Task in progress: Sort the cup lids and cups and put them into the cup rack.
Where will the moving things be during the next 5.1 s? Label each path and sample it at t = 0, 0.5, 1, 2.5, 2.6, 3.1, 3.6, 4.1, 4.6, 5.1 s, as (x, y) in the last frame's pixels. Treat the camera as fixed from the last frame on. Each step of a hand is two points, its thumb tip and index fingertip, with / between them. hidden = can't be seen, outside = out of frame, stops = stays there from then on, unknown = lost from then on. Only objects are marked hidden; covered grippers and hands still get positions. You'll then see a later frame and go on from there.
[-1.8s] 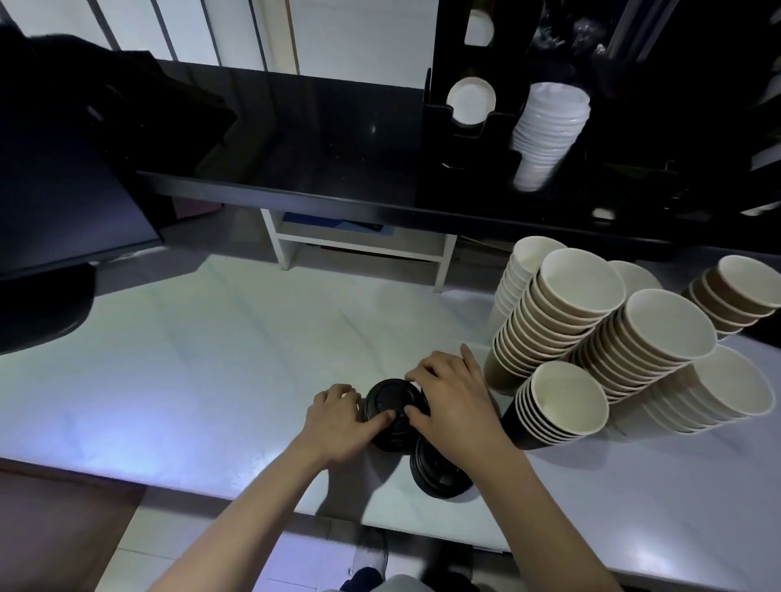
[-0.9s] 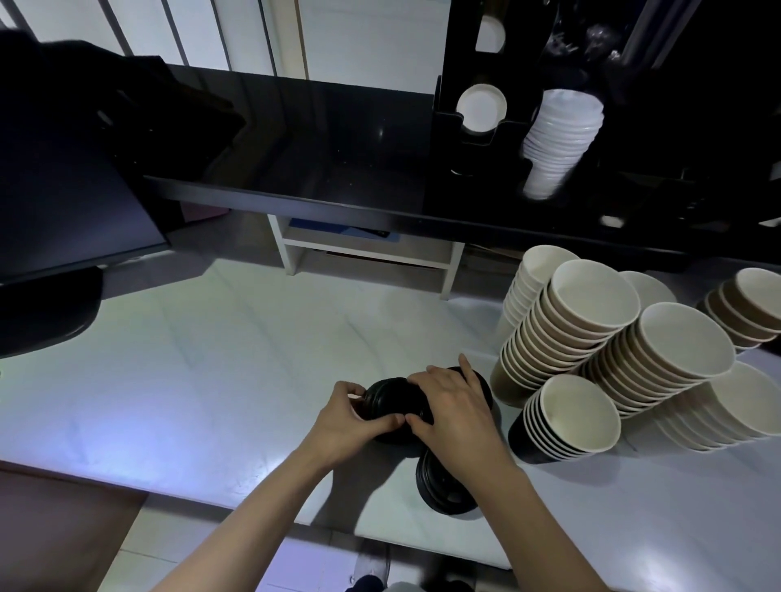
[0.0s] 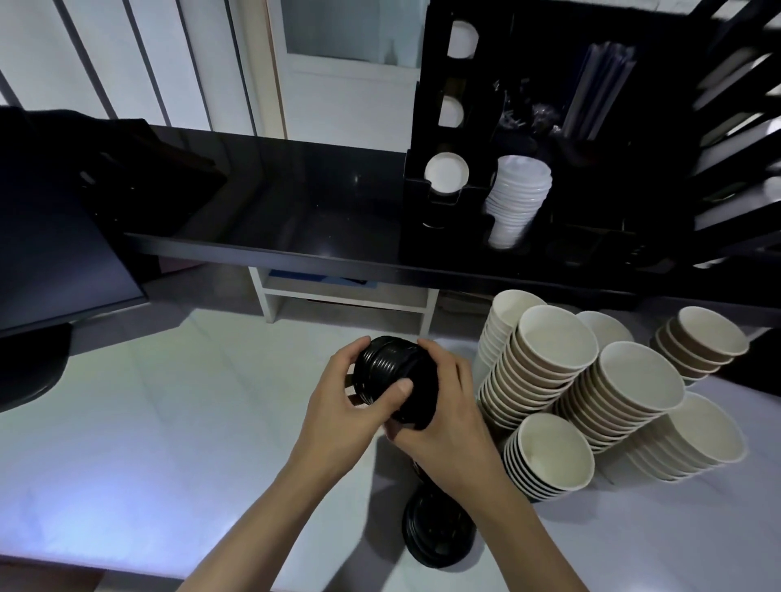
stack of black cup lids: (393, 378) (439, 332) (524, 322) (739, 268) (730, 265) (669, 243) (656, 227) (653, 230) (639, 241) (634, 248)
stack of black cup lids: hidden hidden hidden hidden hidden outside outside (696, 165) (673, 195) (668, 216)
left hand: (405, 380)/(375, 337) (396, 324)/(410, 287) (516, 342)/(495, 272) (777, 310)/(719, 218) (765, 308)/(710, 216) (706, 279)/(659, 204) (693, 259)/(652, 190) (684, 268)/(648, 195) (669, 271)/(632, 206) (664, 278)/(628, 214)
right hand: (384, 423)/(418, 342) (425, 385)/(474, 297) (516, 381)/(563, 285) (764, 320)/(762, 233) (757, 317)/(757, 231) (730, 289)/(750, 209) (666, 207)/(711, 128) (642, 223)/(667, 166) (634, 237)/(646, 180) (630, 256)/(638, 200)

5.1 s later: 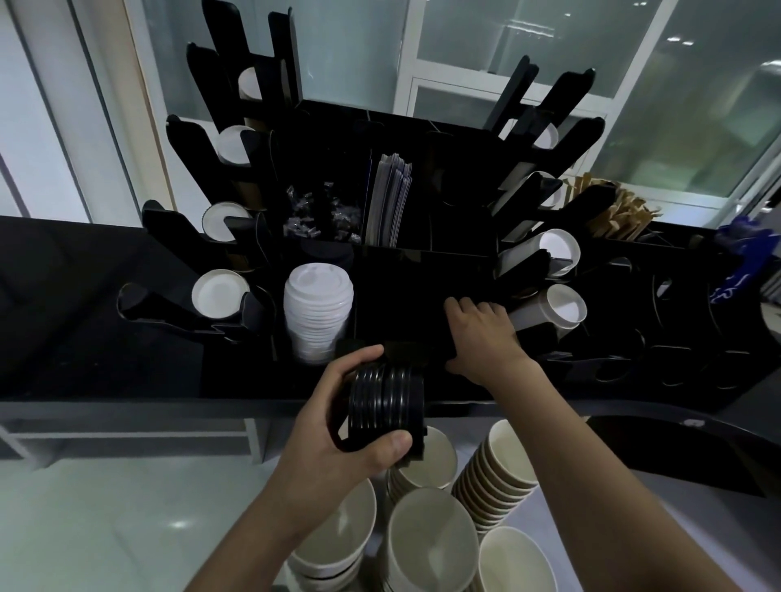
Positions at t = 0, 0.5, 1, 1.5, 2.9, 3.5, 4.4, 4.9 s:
stack of black cup lids: (384, 408) (390, 409) (404, 417) (423, 419) (399, 420) (397, 421) (400, 427) (423, 458)
stack of black cup lids: (451, 339) (463, 351) (463, 351) (463, 351) hidden hidden hidden hidden
left hand: (408, 452)/(385, 359) (414, 454)/(387, 362) (425, 459)/(397, 372) (428, 449)/(408, 370) (418, 451)/(401, 377) (415, 450)/(398, 376) (419, 457)/(403, 380) (440, 498)/(419, 400)
right hand: (446, 364)/(449, 304) (456, 376)/(448, 324) (410, 477)/(418, 370) (414, 478)/(428, 372) (447, 339)/(461, 266) (448, 346)/(459, 282) (456, 350)/(457, 285) (430, 539)/(431, 405)

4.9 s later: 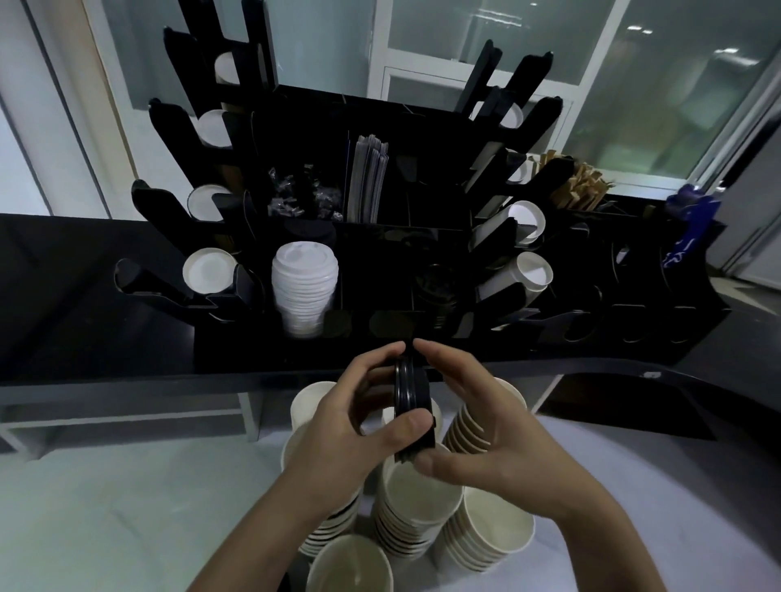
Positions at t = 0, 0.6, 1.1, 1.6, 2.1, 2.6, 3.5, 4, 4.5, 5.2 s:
stack of black cup lids: (411, 397) (437, 444) (542, 464) (670, 426) (697, 331) (605, 273) (567, 310) (575, 313) (579, 319) (579, 319)
left hand: (427, 424)/(406, 351) (445, 472)/(437, 396) (534, 481)/(517, 410) (615, 438)/(618, 411) (626, 405)/(640, 384) (608, 389)/(636, 367) (598, 390)/(607, 368) (600, 392)/(610, 368) (595, 399)/(615, 380) (564, 425)/(584, 406)
right hand: (420, 463)/(416, 351) (417, 509)/(434, 393) (508, 519)/(535, 410) (635, 461)/(674, 377) (668, 360)/(699, 294) (595, 300)/(600, 245) (563, 331)/(557, 281) (573, 327)/(565, 287) (614, 344)/(607, 320) (585, 393)/(572, 363)

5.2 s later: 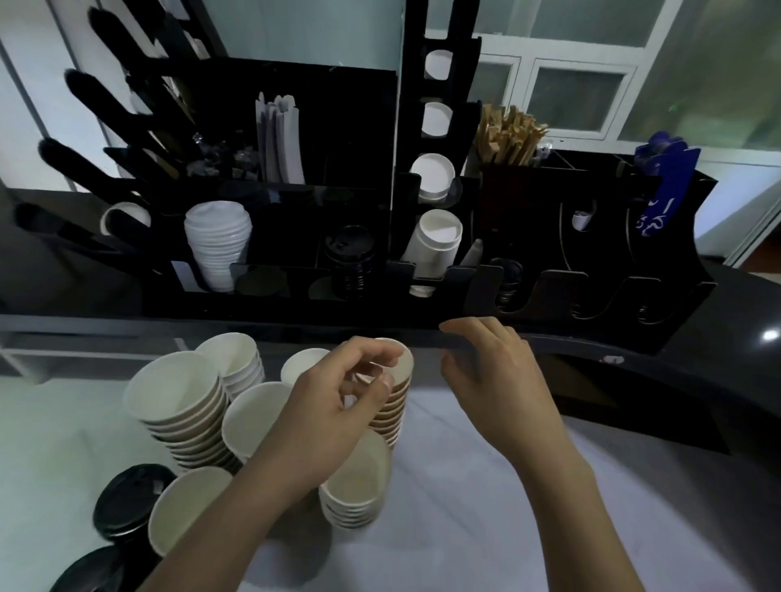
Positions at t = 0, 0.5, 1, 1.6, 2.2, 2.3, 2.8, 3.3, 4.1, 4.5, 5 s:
stack of black cup lids: (95, 574) (95, 574) (95, 574) (95, 574) outside outside outside outside outside outside outside
left hand: (385, 375)/(402, 356) (249, 397)/(264, 373) (54, 459)/(67, 433) outside outside outside outside outside/(8, 586) outside/(12, 589) outside/(35, 586) outside/(71, 585)
right hand: (444, 352)/(441, 321) (316, 375)/(314, 346) (140, 437)/(144, 403) outside/(9, 526) outside/(79, 553) outside/(81, 556) outside/(80, 558) outside/(89, 556) outside/(93, 551) outside/(91, 552) outside/(101, 559)

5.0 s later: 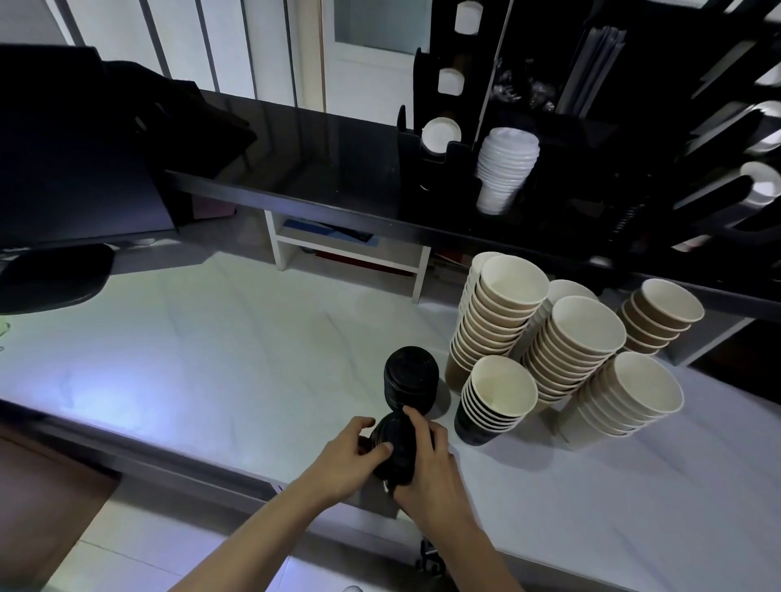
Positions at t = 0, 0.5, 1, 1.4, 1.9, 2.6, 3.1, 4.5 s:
stack of black cup lids: (393, 447) (395, 428) (415, 381) (453, 363) (555, 361) (757, 344) outside outside
left hand: (389, 444)/(375, 420) (397, 434)/(378, 399) (417, 389)/(391, 338) (454, 363)/(424, 315) (520, 364)/(524, 328) (771, 352)/(740, 309) outside outside
right hand: (390, 482)/(406, 406) (381, 464)/(414, 391) (389, 415)/(450, 345) (415, 399)/(493, 328) (502, 391)/(612, 333) (705, 376)/outside outside outside

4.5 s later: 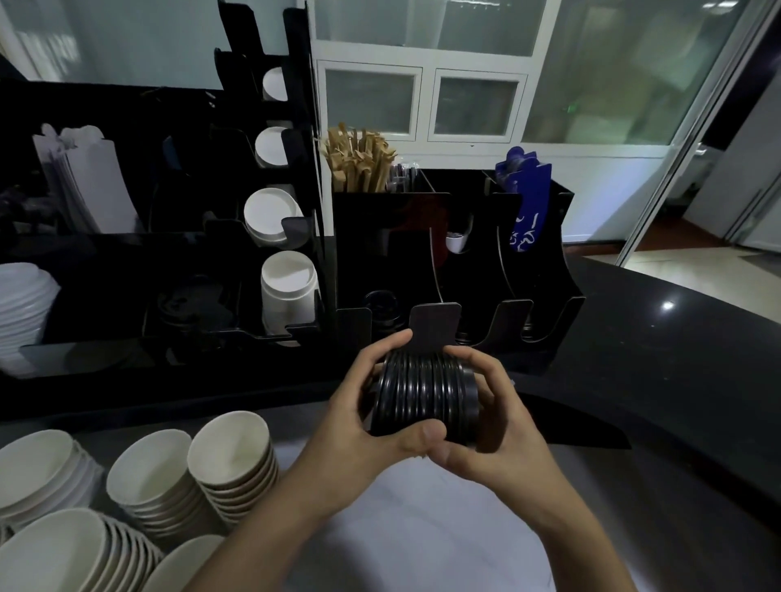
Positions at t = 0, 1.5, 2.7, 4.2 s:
stack of black cup lids: (421, 397) (428, 373) (420, 379) (448, 385)
stack of black cup lids: hidden (491, 256) (467, 304) (477, 303)
left hand: (443, 434)/(413, 336) (474, 407)/(436, 327) (463, 410)/(428, 336) (484, 398)/(446, 317)
right hand: (428, 455)/(446, 352) (475, 297)/(492, 217) (456, 341)/(455, 275) (437, 442)/(454, 343)

